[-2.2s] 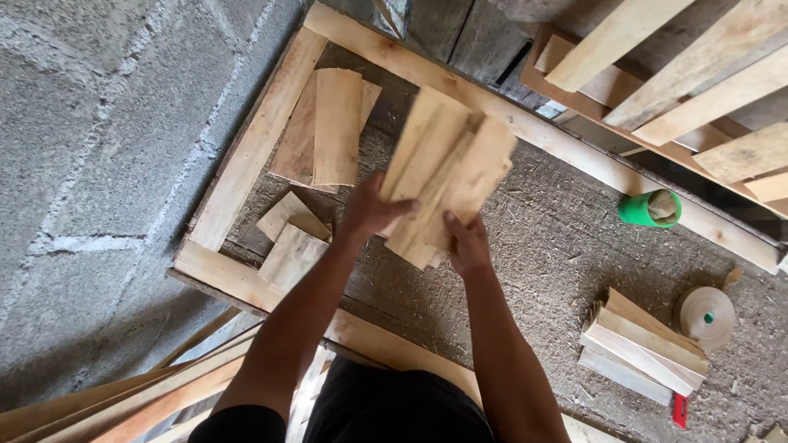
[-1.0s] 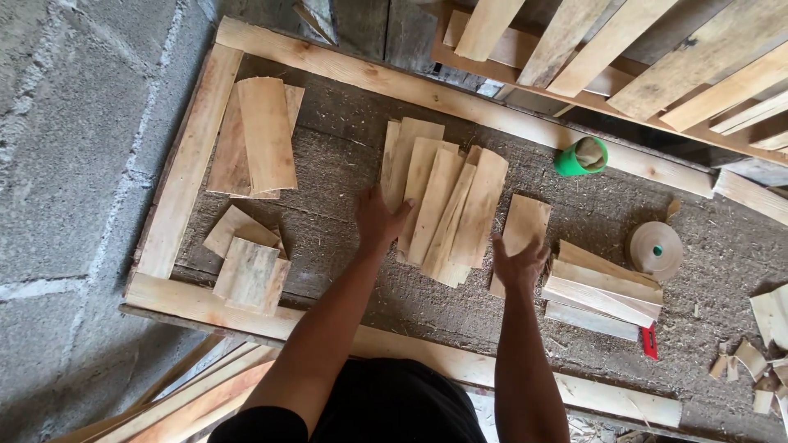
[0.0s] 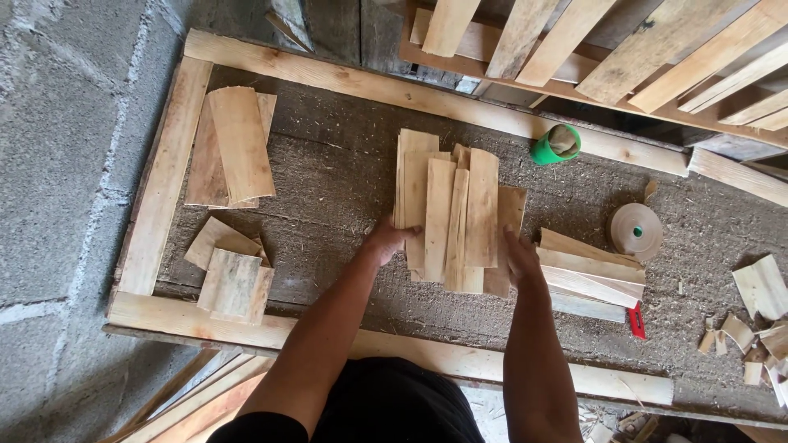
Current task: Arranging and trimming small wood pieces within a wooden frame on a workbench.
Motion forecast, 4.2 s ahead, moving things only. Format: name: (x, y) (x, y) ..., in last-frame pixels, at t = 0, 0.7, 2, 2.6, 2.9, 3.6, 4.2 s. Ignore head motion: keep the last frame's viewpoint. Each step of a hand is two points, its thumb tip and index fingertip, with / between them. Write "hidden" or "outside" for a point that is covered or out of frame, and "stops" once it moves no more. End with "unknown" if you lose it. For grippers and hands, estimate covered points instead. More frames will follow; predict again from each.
bundle of long veneer strips: (446, 212) (451, 213) (482, 234) (436, 237) stops
flat tan veneer slat: (507, 228) (520, 247) hidden hidden hidden hidden hidden
stack of narrow veneer strips: (591, 271) (636, 266) (621, 267) stops
curved light veneer sheet: (241, 144) (241, 144) (241, 144) (241, 144) (241, 144) (226, 138) (248, 141)
dark-stained brown veneer sheet: (204, 162) (204, 162) (204, 162) (204, 162) (204, 162) (195, 149) (219, 140)
left hand: (422, 231)/(410, 213) (425, 234)/(420, 220) (461, 251)/(466, 246) (442, 226)/(426, 234) (288, 192)/(262, 188) (266, 193)/(197, 160) (262, 181)/(226, 176)
right hand: (509, 227)/(502, 234) (540, 248)/(579, 243) (505, 230)/(510, 230) (523, 235)/(550, 226) (515, 256)/(559, 240) (423, 299)/(443, 270) (405, 303)/(408, 281)

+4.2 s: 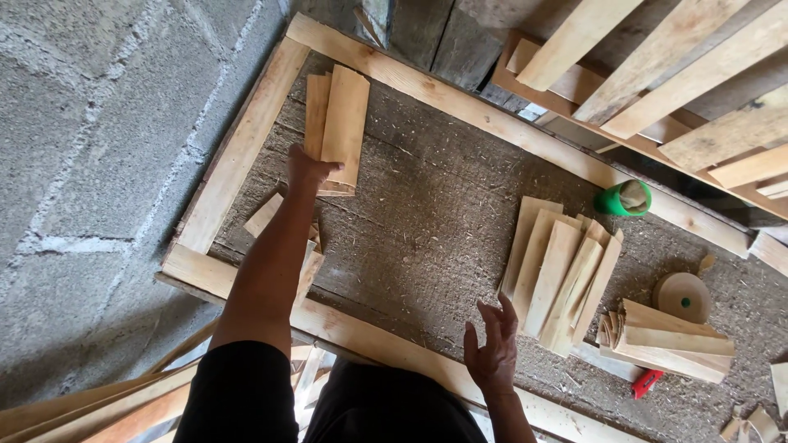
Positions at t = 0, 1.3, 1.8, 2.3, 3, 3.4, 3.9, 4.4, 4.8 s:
curved light veneer sheet: (345, 126) (581, 257) stops
dark-stained brown veneer sheet: (316, 117) (546, 251) stops
light tan veneer square: (264, 217) (264, 217) (264, 217) (279, 210) (398, 224) (430, 243) (387, 211) (354, 154) (332, 95)
mottled tan veneer square: hidden hidden hidden hidden hidden (471, 297) (502, 299) (472, 283) (405, 266)
bunch of small veneer squares: (309, 268) (309, 268) (277, 263) (293, 262) (410, 285) (454, 263) (467, 255) stops
left hand: (342, 165)/(307, 151) (382, 273)/(379, 263) (276, 244)/(226, 233) (284, 229)/(249, 227) (392, 248)/(384, 242) (408, 250)/(403, 252) (364, 227)/(365, 230) (334, 173)/(335, 176) (312, 108)/(311, 111)
right hand: (469, 324)/(480, 303) (564, 312)/(584, 295) (525, 332)/(543, 313) (442, 331)/(448, 313) (426, 288)/(421, 276) (502, 297)/(501, 304) (528, 296)/(528, 280) (512, 288)/(524, 266) (436, 264)/(436, 233)

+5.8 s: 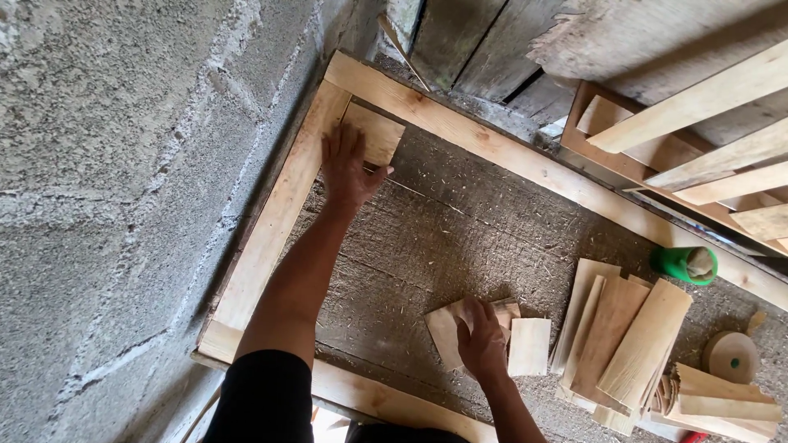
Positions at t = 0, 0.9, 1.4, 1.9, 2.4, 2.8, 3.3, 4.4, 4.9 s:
left hand: (390, 168)/(359, 131) (354, 125)/(345, 87) (323, 104)/(342, 80) (335, 104)/(341, 75) (339, 106)/(346, 79) (337, 104)/(346, 79) (343, 108)/(346, 79) (345, 109)/(343, 73) (343, 110)/(336, 67)
right hand: (460, 320)/(468, 297) (425, 234)/(434, 207) (374, 170)/(389, 124) (370, 157)/(388, 117) (366, 149)/(392, 114) (366, 155)/(390, 121) (376, 147)/(395, 123) (384, 150)/(390, 124) (400, 162)/(380, 143)

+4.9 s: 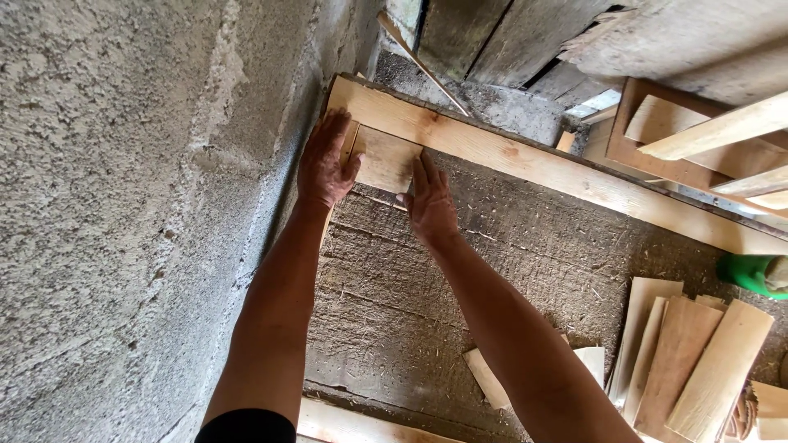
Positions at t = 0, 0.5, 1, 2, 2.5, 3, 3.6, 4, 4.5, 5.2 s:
curved light veneer sheet: (720, 369) (720, 369) (720, 363) (534, 382) (532, 363) (761, 362) (752, 380) stops
dark-stained brown veneer sheet: (677, 362) (677, 362) (677, 362) (677, 362) (677, 362) (677, 362) (677, 362) (684, 356) (667, 340) (659, 348)
mottled tan veneer square: (488, 377) (488, 377) (488, 377) (488, 377) (488, 377) (488, 377) (501, 359) (503, 361) (506, 365) (528, 405)
left hand: (356, 152)/(345, 109) (359, 157)/(341, 112) (431, 232)/(393, 177) (512, 365)/(508, 335) (517, 360)/(506, 333) (490, 362)/(490, 346) (481, 375)/(481, 365) (478, 376)/(480, 365) (491, 381)/(492, 370) (584, 416)/(581, 386)
right hand: (424, 198)/(399, 179) (484, 372)/(489, 344) (646, 377)/(738, 387) (583, 427)/(651, 407) (607, 405)/(608, 395) (762, 438)/(756, 424) (629, 402)/(714, 393) (639, 410)/(725, 394) (692, 381)/(697, 381) (706, 418)/(707, 419)

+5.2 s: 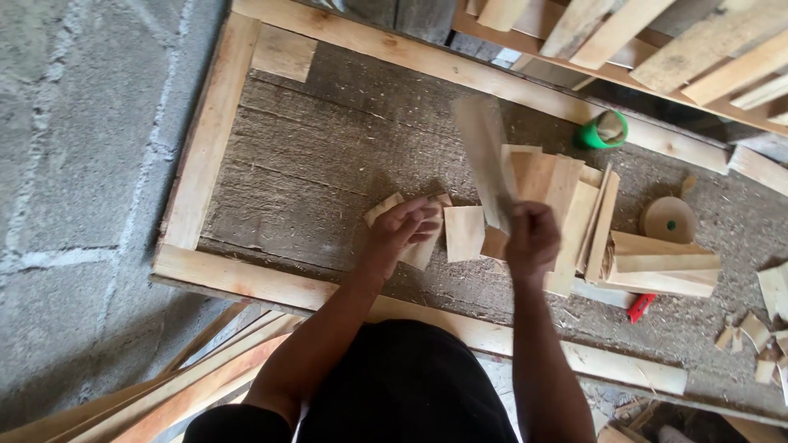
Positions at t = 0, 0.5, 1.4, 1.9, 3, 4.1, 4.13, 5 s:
dark-stained brown veneer sheet: (485, 162) (357, 164) (349, 159) (359, 164) (341, 154) (279, 86) stops
left hand: (419, 211)/(427, 200) (349, 180)/(348, 169) (340, 178)/(341, 170) (348, 179)/(349, 172) (336, 174)/(336, 165) (224, 96)/(218, 73) (225, 97)/(222, 74) (231, 112)/(231, 83)
right hand: (519, 210)/(518, 209) (443, 192)/(448, 177) (427, 177)/(420, 187) (436, 179)/(425, 181) (415, 179)/(412, 176) (346, 114)/(344, 119) (344, 113)/(342, 118) (342, 109)/(342, 114)

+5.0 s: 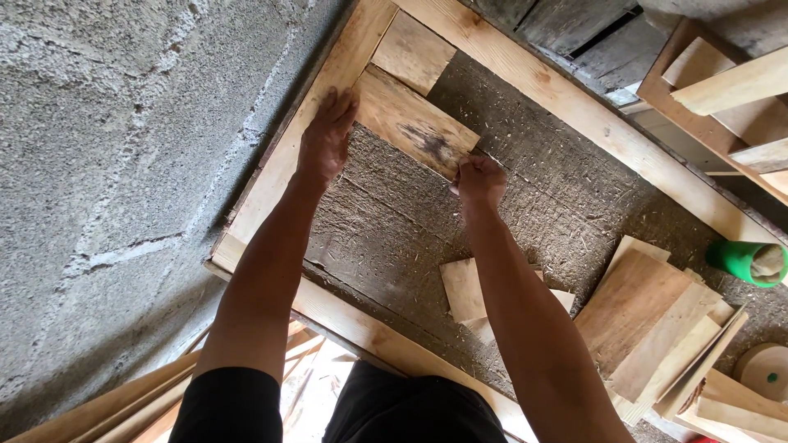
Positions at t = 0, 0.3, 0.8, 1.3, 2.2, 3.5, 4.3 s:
mottled tan veneer square: (463, 290) (463, 290) (463, 290) (463, 290) (463, 290) (476, 270) (458, 263)
left hand: (344, 126)/(357, 98) (348, 127)/(357, 97) (350, 131)/(357, 98) (338, 131)/(359, 96) (356, 131)/(359, 97) (475, 312)/(474, 265) (439, 264)/(437, 251)
right hand: (463, 157)/(460, 161) (463, 157)/(470, 157) (457, 161)/(476, 151) (439, 178)/(475, 146) (437, 173)/(477, 143) (516, 344)/(570, 307) (486, 301)/(487, 303)

